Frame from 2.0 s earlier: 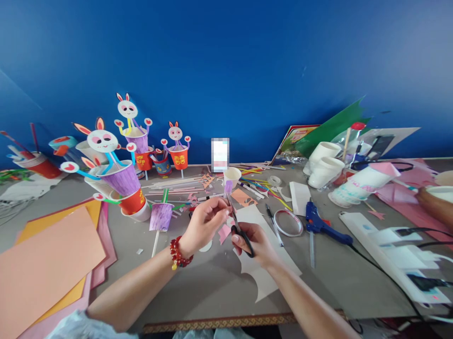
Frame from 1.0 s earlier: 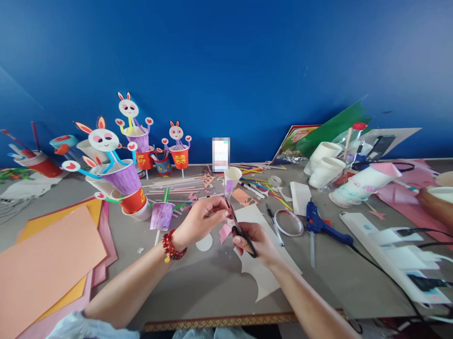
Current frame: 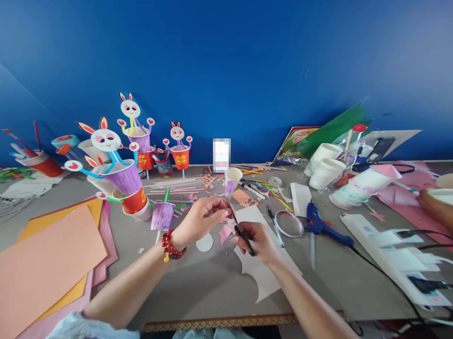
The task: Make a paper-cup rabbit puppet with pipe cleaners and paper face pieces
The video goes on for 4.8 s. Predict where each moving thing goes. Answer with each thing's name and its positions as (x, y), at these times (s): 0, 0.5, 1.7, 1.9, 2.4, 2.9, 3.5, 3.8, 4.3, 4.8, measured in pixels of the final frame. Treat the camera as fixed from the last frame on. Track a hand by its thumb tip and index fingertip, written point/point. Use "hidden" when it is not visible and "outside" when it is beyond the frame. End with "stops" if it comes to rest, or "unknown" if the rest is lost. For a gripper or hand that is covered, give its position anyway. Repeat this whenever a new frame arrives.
black-handled scissors: (238, 228) (255, 217) (254, 217) (243, 227) (239, 229) stops
small pink paper circle: (229, 211) (238, 224) (237, 218) (231, 206) (233, 209) (232, 211) (232, 210) (230, 211) stops
left hand: (228, 211)/(231, 218) (237, 224)/(236, 233) (235, 216)/(236, 227) (230, 209)/(233, 217) (232, 209)/(233, 220) (231, 209)/(231, 221) (230, 209)/(232, 221) (229, 211)/(231, 222) (229, 213)/(227, 224) (228, 213)/(226, 225)
right hand: (228, 239)/(239, 243) (239, 228)/(241, 227) (239, 226)/(240, 229) (232, 233)/(235, 238) (230, 236)/(234, 241) (229, 238)/(235, 242) (229, 237)/(235, 241) (229, 239)/(236, 243) (231, 240)/(237, 245) (231, 240)/(238, 247)

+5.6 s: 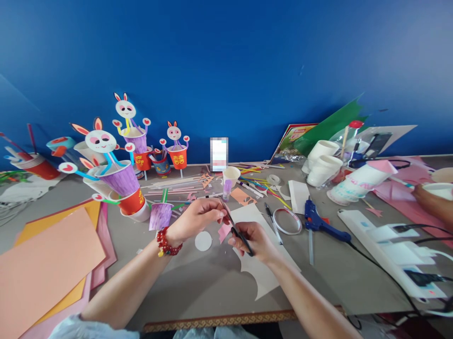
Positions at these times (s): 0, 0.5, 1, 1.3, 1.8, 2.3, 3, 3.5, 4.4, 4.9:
black-handled scissors: (235, 229) (240, 225) (244, 226) (258, 226) (258, 229) (257, 241) (244, 237) (230, 238) stops
small pink paper circle: (224, 212) (227, 213) (226, 213) (222, 213) (216, 223) (212, 219) (206, 217) (210, 218) stops
left hand: (226, 211)/(229, 222) (226, 210)/(228, 220) (225, 209)/(227, 218) (219, 214)/(221, 220) (216, 223)/(215, 229) (211, 218)/(212, 224) (208, 217)/(209, 221) (211, 218)/(213, 222) (208, 215)/(208, 226) (211, 218)/(208, 226)
right hand: (225, 241)/(238, 243) (233, 233)/(235, 239) (233, 232)/(234, 238) (239, 222)/(237, 230) (233, 220)/(236, 220) (247, 234)/(260, 239) (249, 241)/(260, 241) (232, 229)/(234, 227) (217, 224)/(211, 227) (213, 218)/(216, 223)

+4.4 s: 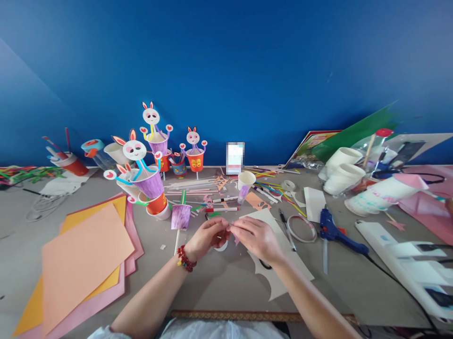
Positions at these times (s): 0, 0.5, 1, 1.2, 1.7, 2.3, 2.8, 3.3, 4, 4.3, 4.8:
glue stick: (243, 195) (243, 195) (243, 195) (243, 195) (243, 195) (248, 197) (257, 206) (253, 205) (253, 201) (254, 198) (246, 217)
purple glue stick cap: (245, 188) (245, 188) (245, 188) (245, 188) (245, 188) (251, 190) (253, 191) (247, 204) stops
small pink paper circle: (227, 226) (228, 225) (224, 224) (224, 219) (227, 224) (226, 223) (226, 222) (226, 221) (225, 220) (225, 220) (222, 214)
left hand: (227, 221)/(226, 231) (230, 224)/(227, 230) (223, 225)/(226, 226) (224, 221)/(227, 222) (228, 223)/(225, 228) (226, 221)/(223, 225) (227, 220)/(224, 225) (226, 220)/(223, 225) (226, 220)/(223, 224) (226, 219)/(222, 223) (218, 215)/(218, 218)
right hand: (236, 229)/(230, 232) (231, 223)/(234, 228) (232, 222)/(239, 229) (230, 222)/(237, 229) (229, 223)/(234, 230) (245, 190)/(245, 190) (252, 191)/(245, 192) (248, 205)/(250, 196) (256, 207)/(254, 194) (254, 202)/(253, 193) (254, 214)/(250, 212)

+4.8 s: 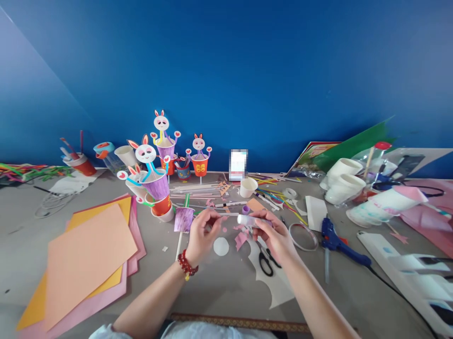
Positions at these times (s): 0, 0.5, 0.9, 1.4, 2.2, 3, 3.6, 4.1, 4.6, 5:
glue stick: (248, 221) (245, 229) (245, 230) (246, 230) (245, 230) (246, 230) (246, 229) (244, 229) (241, 228) (239, 227)
small pink paper circle: (224, 218) (232, 227) (235, 227) (237, 226) (236, 226) (236, 226) (237, 225) (234, 226) (230, 224) (229, 222)
left hand: (220, 219)/(221, 222) (227, 233)/(234, 231) (228, 243)/(237, 228) (229, 244)/(239, 227) (229, 247)/(238, 226) (229, 250)/(238, 227) (229, 247)/(237, 226) (227, 237)/(234, 228) (225, 229)/(231, 226) (224, 228)/(230, 226)
right hand: (256, 218)/(252, 216) (253, 227)/(250, 225) (253, 228)/(250, 227) (254, 228)/(250, 228) (253, 227)/(249, 229) (253, 226)/(249, 227) (253, 226)/(250, 227) (252, 226)/(250, 229) (249, 226)/(246, 227) (247, 225)/(246, 227)

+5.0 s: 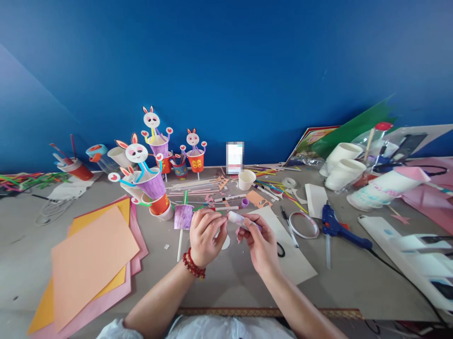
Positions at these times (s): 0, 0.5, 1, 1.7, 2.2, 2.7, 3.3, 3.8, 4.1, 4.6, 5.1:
glue stick: (239, 220) (244, 218) (258, 227) (241, 223) (235, 223) stops
small pink paper circle: (227, 217) (220, 216) (216, 234) (216, 235) (218, 236) stops
left hand: (223, 223)/(228, 220) (221, 214)/(223, 219) (214, 235)/(219, 234) (214, 240)/(219, 237) (216, 241)/(219, 239) (218, 240)/(220, 239) (218, 239)/(220, 239) (218, 240)/(219, 239) (219, 241)/(219, 240) (217, 243)/(220, 241) (215, 246)/(223, 240)
right hand: (246, 219)/(245, 220) (254, 217)/(251, 221) (260, 232)/(257, 217) (241, 230)/(239, 210) (242, 230)/(247, 215) (230, 253)/(223, 245) stops

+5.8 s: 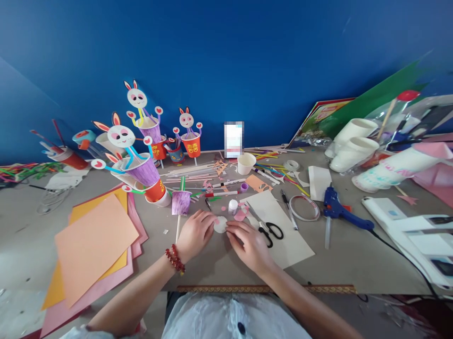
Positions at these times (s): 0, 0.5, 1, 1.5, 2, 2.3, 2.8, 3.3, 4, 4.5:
glue stick: (233, 207) (233, 207) (241, 207) (240, 211) (242, 213) (242, 214) stops
small pink paper circle: (224, 208) (224, 208) (223, 200) (230, 202) (236, 208) stops
left hand: (213, 223)/(220, 221) (224, 207)/(224, 208) (222, 201)/(223, 203) (227, 203)/(232, 204) (224, 219)/(240, 208) (227, 220)/(243, 208) (227, 224)/(244, 213) stops
right hand: (232, 232)/(225, 231) (236, 214)/(234, 204) (240, 211)/(239, 208) (240, 219)/(240, 221) (240, 221)/(239, 220) (243, 222)/(240, 221) (243, 222)/(239, 218) stops

